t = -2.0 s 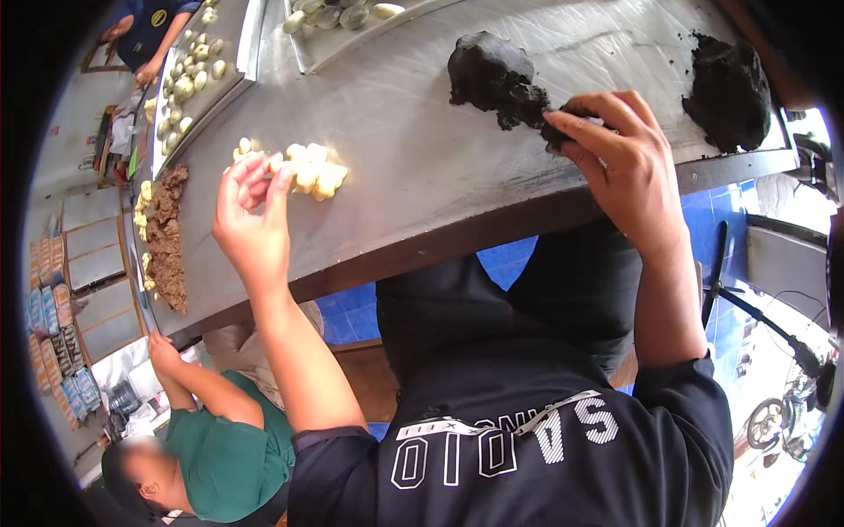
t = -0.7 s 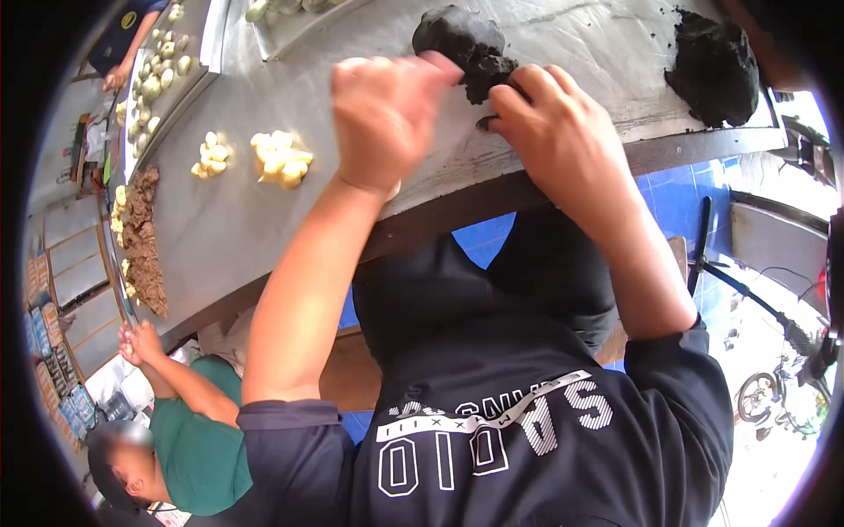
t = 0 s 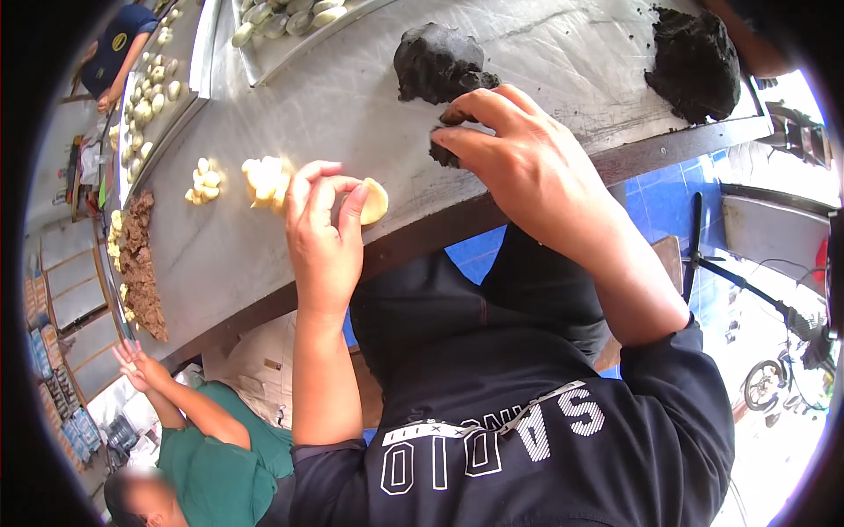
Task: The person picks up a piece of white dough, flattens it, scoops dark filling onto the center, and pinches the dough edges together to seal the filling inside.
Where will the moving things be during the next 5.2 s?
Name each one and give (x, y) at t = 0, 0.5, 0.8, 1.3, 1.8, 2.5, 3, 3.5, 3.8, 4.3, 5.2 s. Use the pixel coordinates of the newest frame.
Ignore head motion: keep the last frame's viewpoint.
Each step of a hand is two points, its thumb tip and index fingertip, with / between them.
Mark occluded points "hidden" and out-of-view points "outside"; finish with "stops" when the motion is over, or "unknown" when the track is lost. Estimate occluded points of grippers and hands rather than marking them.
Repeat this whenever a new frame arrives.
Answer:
pale dough piece: (372, 200) (359, 175) (368, 201) (391, 224) (370, 200) (383, 213) (391, 216) (389, 226) (365, 214) (341, 217) (386, 198)
small lump of dark filling: (446, 148) (385, 178) (379, 213) (384, 217) (370, 196) (384, 208) (391, 211) (390, 219) (365, 205) hidden hidden
small lump of dark filling: hidden hidden hidden hidden hidden hidden hidden hidden hidden (449, 141) (510, 125)
left hand: (361, 187)/(346, 170) (366, 192)/(356, 149) (408, 194)/(380, 175) (448, 232)/(393, 195) (347, 183)/(378, 177) (439, 223)/(392, 203) (457, 236)/(401, 205) (457, 233)/(410, 219) (426, 221)/(392, 218) (379, 215)/(370, 227) (388, 213)/(380, 144)
right hand: (479, 160)/(469, 148) (413, 192)/(403, 165) (411, 247)/(397, 234) (414, 198)/(383, 164) (502, 133)/(493, 122) (496, 136)/(485, 113) (430, 218)/(428, 192) (495, 97)/(469, 79) (484, 93)/(475, 86) (466, 141)/(466, 137) (528, 140)/(506, 113)

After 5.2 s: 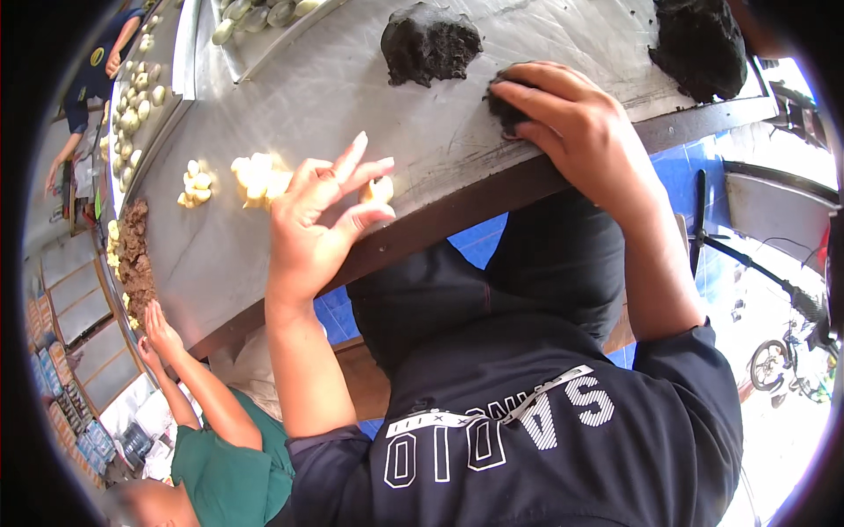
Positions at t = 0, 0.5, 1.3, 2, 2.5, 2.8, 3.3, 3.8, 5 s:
pale dough piece: hidden hidden hidden hidden (199, 194) (343, 192) (359, 184) (353, 184) (365, 185)
small lump of dark filling: (508, 105) (459, 115) (464, 121) (473, 109) (525, 102) (508, 111) (476, 123) (493, 109) (459, 149)
left hand: (383, 205)/(369, 134) (384, 194)/(353, 147) (380, 133)/(360, 140) (194, 172)/(183, 176) (189, 207)/(184, 186) (357, 207)/(337, 163) (381, 204)/(368, 179) (370, 23)/(365, 50) (342, 177)/(331, 157)
right hand: (527, 121)/(503, 93) (483, 138)/(452, 117) (486, 129)/(458, 124) (484, 131)/(468, 114) (530, 120)/(523, 102) (519, 140)/(502, 103) (476, 128)/(469, 107) (504, 120)/(500, 102) (480, 173)/(456, 143)

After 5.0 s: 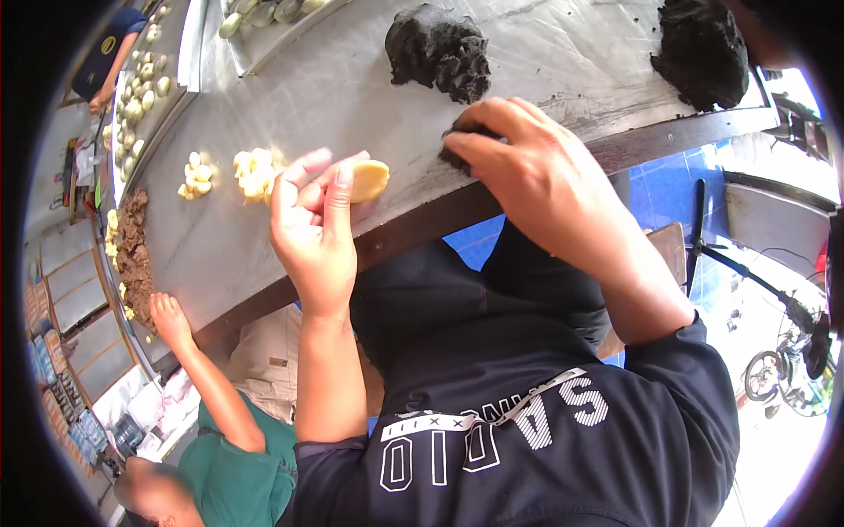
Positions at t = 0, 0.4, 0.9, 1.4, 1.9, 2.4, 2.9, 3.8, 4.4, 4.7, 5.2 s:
pale dough piece: (365, 179) (350, 184) (390, 223) (348, 195) (395, 220) (341, 196) (343, 207) (387, 173) (385, 188) (378, 186) (378, 187)
small lump of dark filling: (460, 148) (377, 178) (393, 219) (360, 194) (398, 209) (349, 189) hidden hidden hidden hidden hidden
small lump of dark filling: hidden hidden hidden hidden hidden hidden hidden (489, 136) (521, 114) (495, 90) (474, 79)
left hand: (343, 171)/(333, 151) (378, 181)/(370, 157) (456, 257)/(407, 201) (337, 163)/(377, 181) (453, 224)/(414, 196) (416, 210)/(383, 190) (328, 196)/(361, 221) (389, 173)/(374, 118) (392, 190)/(365, 137) (390, 194)/(364, 150) (380, 149)/(367, 148)
right hand: (480, 172)/(458, 142) (400, 188)/(398, 166) (409, 198)/(376, 151) (481, 111)/(475, 106) (438, 210)/(424, 187) (482, 42)/(463, 26) (466, 81)/(432, 68) (512, 136)/(501, 130) (536, 124)/(512, 99) (509, 121)/(483, 95) (496, 108)/(470, 92)

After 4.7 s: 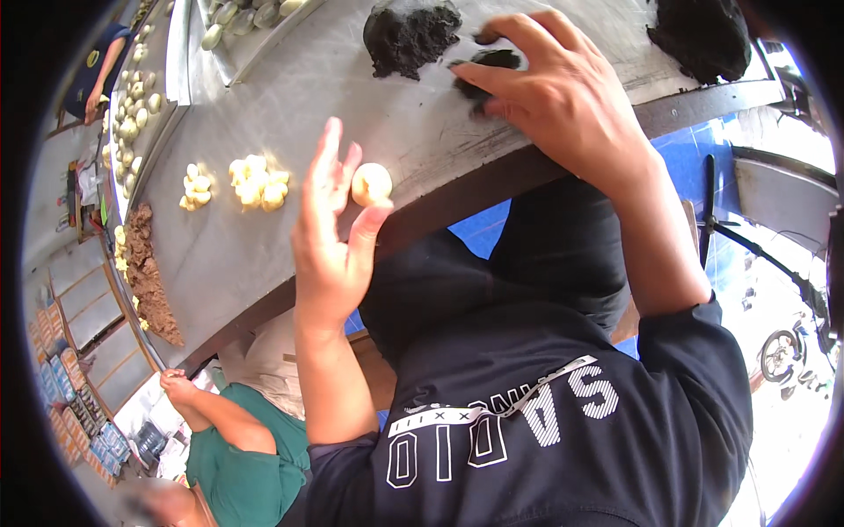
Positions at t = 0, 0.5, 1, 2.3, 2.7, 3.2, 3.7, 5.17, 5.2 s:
small lump of dark filling: (487, 74) (463, 64) (479, 101) (468, 83) (499, 108) (482, 117) (463, 126) (361, 193) (354, 195)
left hand: (385, 190)/(356, 148) (373, 144)/(360, 144) (383, 171)/(363, 171) (356, 187)/(336, 154) (371, 144)/(347, 130) (456, 100)/(423, 120) (338, 168)/(329, 164) (366, 199)/(380, 178) (363, 209)/(376, 181)
right hand: (504, 106)/(474, 80) (489, 93)/(461, 78) (497, 126)/(462, 109) (488, 112)/(471, 84) (516, 113)/(500, 87) (484, 107)/(487, 101) (485, 139)/(476, 117) (500, 112)/(497, 107) (495, 120)/(491, 114)

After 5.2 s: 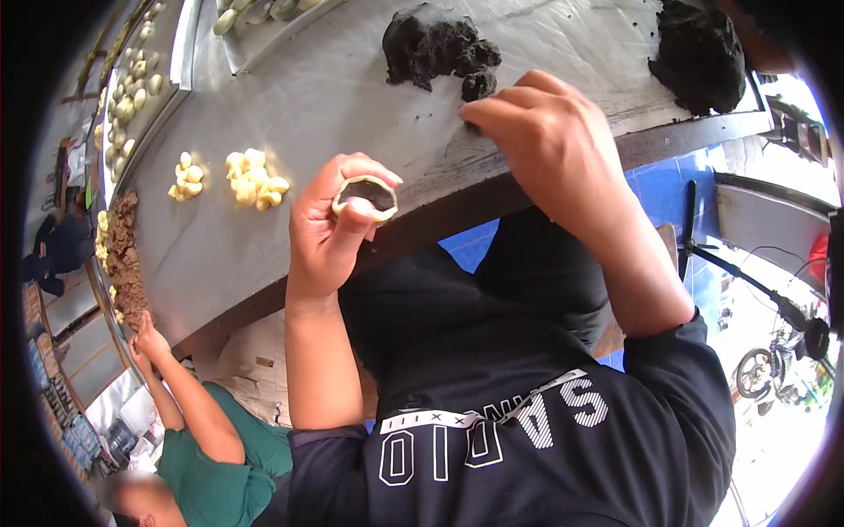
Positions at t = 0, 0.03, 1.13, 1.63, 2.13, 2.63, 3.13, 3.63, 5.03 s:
pale dough piece: (365, 200) (359, 199) hidden (334, 200) (364, 183) (389, 171) (374, 194) (363, 189) (356, 200)
small lump of dark filling: hidden hidden hidden (475, 118) (544, 82) (455, 89) (442, 119) (475, 96) (426, 136)
left hand: (375, 202)/(385, 183) (371, 211)/(382, 186) (373, 195)/(366, 210) (286, 166)/(343, 203) (336, 201)/(342, 199) (375, 164)/(364, 106) (376, 199)/(353, 144) (365, 188)/(349, 184) (354, 197)/(345, 184)
right hand: (506, 130)/(503, 125) (500, 137)/(497, 131) (497, 70)/(481, 51) (495, 127)/(479, 119) (565, 97)/(539, 83) (472, 77)/(467, 79) (451, 142)/(437, 122) (477, 151)/(488, 140) (440, 157)/(435, 138)

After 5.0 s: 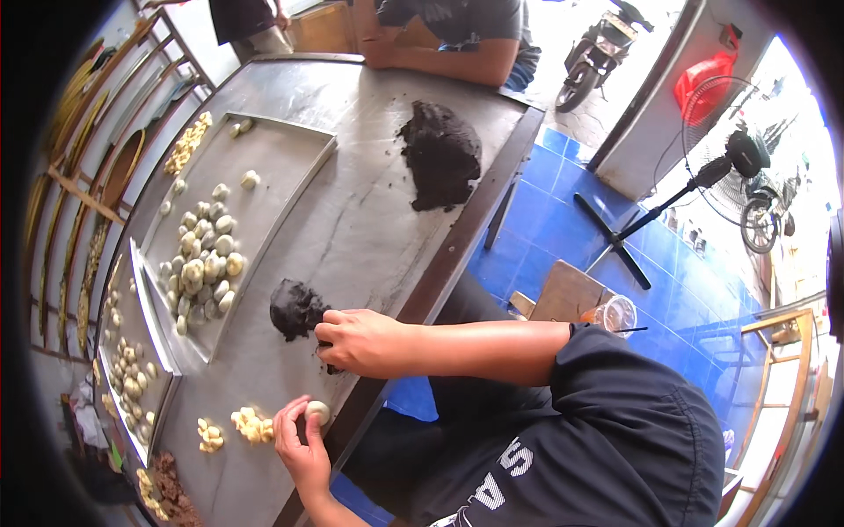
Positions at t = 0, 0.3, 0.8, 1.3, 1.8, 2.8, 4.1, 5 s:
pale dough piece: (316, 414) (308, 393) (314, 393) (221, 341) hidden hidden hidden hidden
pale dough piece: hidden hidden hidden hidden (242, 419) (310, 402) (281, 415) (324, 419)
small lump of dark filling: (330, 360) (342, 322) (338, 319) (337, 331) (346, 325) (341, 337) (326, 376) (323, 418)
left hand: (314, 413)/(306, 407) (335, 401)/(280, 382) (328, 389)/(292, 371) (234, 386)/(206, 356) (246, 425)/(236, 417) (306, 364)/(285, 369) (263, 428)/(261, 414) (370, 411)/(328, 405)
right hand: (345, 367)/(335, 358) (359, 329)/(337, 316) (354, 326)/(332, 315) (350, 332)/(349, 331) (361, 332)/(345, 322) (350, 330)/(349, 326) (342, 371)/(327, 379) (336, 404)/(306, 393)

